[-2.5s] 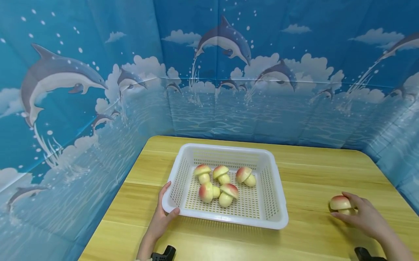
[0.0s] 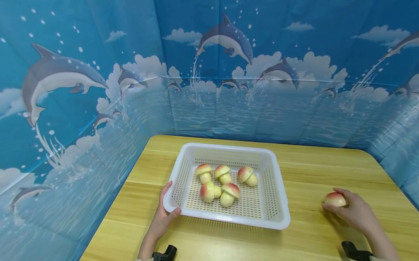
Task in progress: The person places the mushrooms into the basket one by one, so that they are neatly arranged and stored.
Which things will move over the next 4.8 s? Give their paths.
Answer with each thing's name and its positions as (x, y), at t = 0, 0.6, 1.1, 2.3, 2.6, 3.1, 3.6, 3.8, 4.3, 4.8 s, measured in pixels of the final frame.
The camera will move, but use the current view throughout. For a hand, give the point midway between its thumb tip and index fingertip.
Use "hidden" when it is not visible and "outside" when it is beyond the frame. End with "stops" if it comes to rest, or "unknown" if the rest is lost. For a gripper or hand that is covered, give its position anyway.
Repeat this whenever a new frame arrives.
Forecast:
red-capped toy mushroom: (335, 200) (331, 193) (326, 188) (300, 175) (295, 171) (286, 168) (279, 167) (276, 167) (271, 169) (264, 170)
right hand: (336, 195) (332, 189) (326, 185) (300, 173) (296, 169) (287, 168) (280, 167) (277, 168) (271, 171) (264, 173)

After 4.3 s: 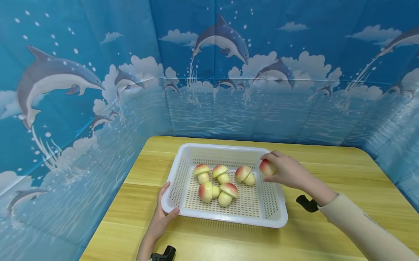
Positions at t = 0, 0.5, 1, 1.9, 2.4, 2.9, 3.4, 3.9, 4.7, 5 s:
red-capped toy mushroom: (268, 167) (261, 169) (256, 173) (251, 180) (249, 183) (248, 185) (247, 187) (246, 191) stops
right hand: (269, 170) (261, 172) (257, 176) (253, 183) (252, 186) (250, 188) (249, 191) (251, 196) stops

